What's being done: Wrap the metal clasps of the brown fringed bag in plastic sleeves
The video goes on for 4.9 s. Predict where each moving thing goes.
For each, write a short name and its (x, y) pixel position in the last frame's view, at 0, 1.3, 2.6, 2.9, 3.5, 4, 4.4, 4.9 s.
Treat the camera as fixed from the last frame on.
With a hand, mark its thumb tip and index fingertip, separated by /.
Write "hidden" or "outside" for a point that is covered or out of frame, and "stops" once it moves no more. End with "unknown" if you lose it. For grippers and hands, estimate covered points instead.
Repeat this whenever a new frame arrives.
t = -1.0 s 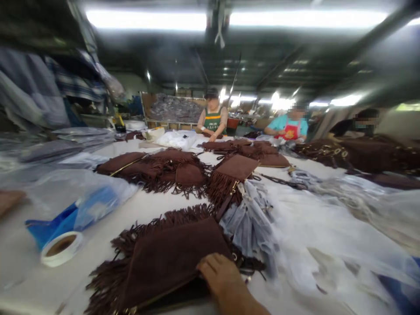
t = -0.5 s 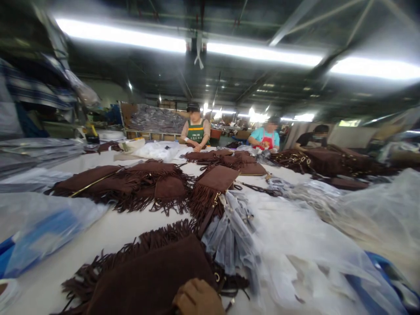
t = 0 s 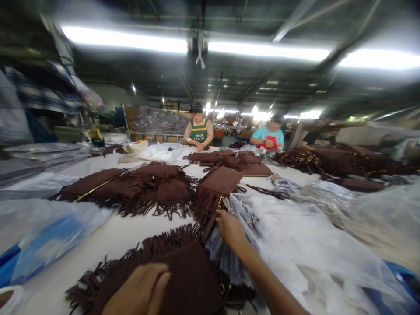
clear plastic sleeve: hidden hidden (316, 312) (318, 308) outside (230, 285) (211, 297) (205, 279)
brown fringed bag: (161, 280) (148, 284) stops
brown wrist strap with metal clasp: (211, 223) (228, 216) (224, 223) stops
left hand: (181, 260)/(183, 254) (233, 216)/(236, 215) (248, 241)/(248, 233) (315, 313)/(316, 301) outside (232, 307)/(218, 311) (211, 298)/(210, 297) (208, 276)/(202, 282)
right hand: (218, 220)/(216, 218) (243, 261)/(241, 261) outside (326, 310)/outside unknown

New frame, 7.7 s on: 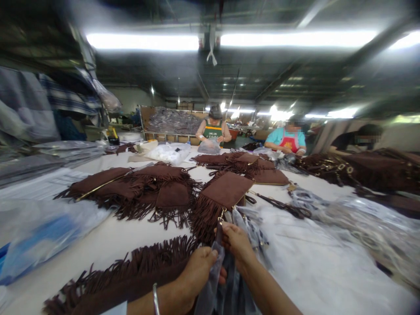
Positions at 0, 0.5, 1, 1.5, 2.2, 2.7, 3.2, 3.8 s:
clear plastic sleeve: (211, 278) (211, 263) (201, 262) (209, 248) (216, 241) (222, 240) stops
brown wrist strap with metal clasp: (219, 239) (215, 237) (210, 236) (213, 233) (220, 227) (223, 230) stops
left hand: (222, 245)/(220, 260) (214, 231)/(223, 241) (209, 228)/(216, 236) (213, 217)/(221, 221) (223, 207)/(230, 212) (224, 216)/(228, 219) (228, 214)/(228, 219) (227, 219)/(225, 223)
right hand: (219, 221)/(219, 225) (222, 225)/(221, 231) (226, 212)/(221, 212) (225, 210)/(220, 212) (230, 205)/(222, 199) (230, 206)/(224, 201) (231, 221)/(230, 226) (230, 221)/(228, 226)

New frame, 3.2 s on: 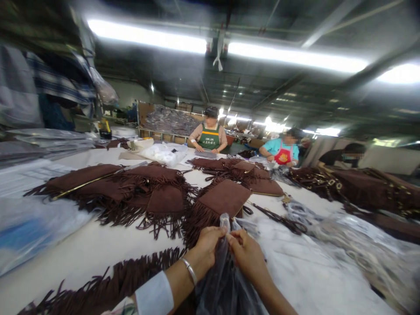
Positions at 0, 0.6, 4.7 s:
clear plastic sleeve: (221, 255) (222, 255) (219, 266)
right hand: (231, 236)/(229, 241) (230, 236)/(227, 240) (264, 290)/(261, 295)

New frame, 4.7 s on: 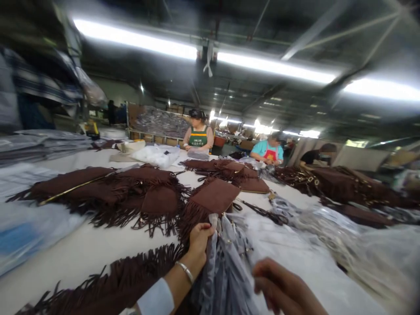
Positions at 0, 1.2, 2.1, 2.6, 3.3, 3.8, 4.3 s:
clear plastic sleeve: (211, 255) (214, 250) (215, 250) (216, 250) (220, 258) (220, 256) (212, 258)
left hand: (214, 227)/(211, 227) (212, 226)/(211, 228) (213, 226)/(212, 228) (214, 226)/(213, 229) (216, 227)/(218, 230) (219, 227)/(220, 229) unknown
right hand: (247, 266)/(245, 271) (219, 224)/(213, 217) (214, 223)/(218, 235) (217, 222)/(220, 233) (217, 221)/(216, 230) (223, 223)/(220, 226) (219, 228)/(217, 230)

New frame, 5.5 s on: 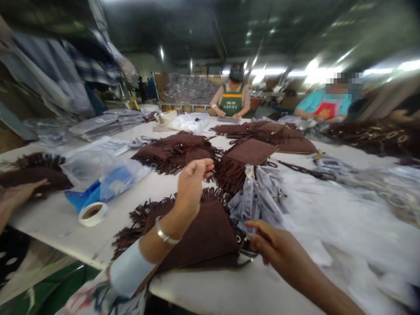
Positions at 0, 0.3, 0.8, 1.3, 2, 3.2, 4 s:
clear plastic sleeve: hidden hidden hidden hidden (346, 280) outside (211, 299)
brown fringed bag: (187, 234) (187, 234) (176, 235) (189, 226) stops
left hand: (204, 166)/(212, 166) (162, 238)/(169, 220) unknown
right hand: (249, 237)/(241, 227) (224, 256)/(213, 240) (220, 261)/(218, 246) outside outside/(371, 301) outside (223, 289)/(224, 292)

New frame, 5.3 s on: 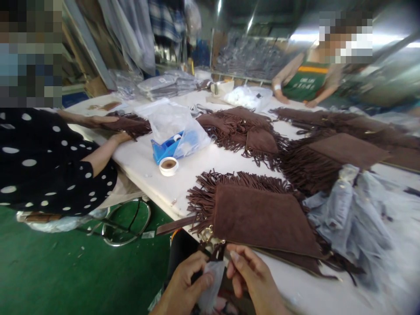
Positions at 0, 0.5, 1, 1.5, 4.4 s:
clear plastic sleeve: (211, 284) (216, 297) (191, 306) (196, 308) (219, 275)
left hand: (214, 275)/(214, 283) (210, 293)/(212, 299) (191, 292)/(190, 305) (196, 295)/(191, 308) (214, 259)/(216, 265)
right hand: (233, 250)/(225, 251) (214, 258)/(220, 273) (213, 256)/(214, 267) (214, 258)/(215, 268) (230, 257)/(228, 265)

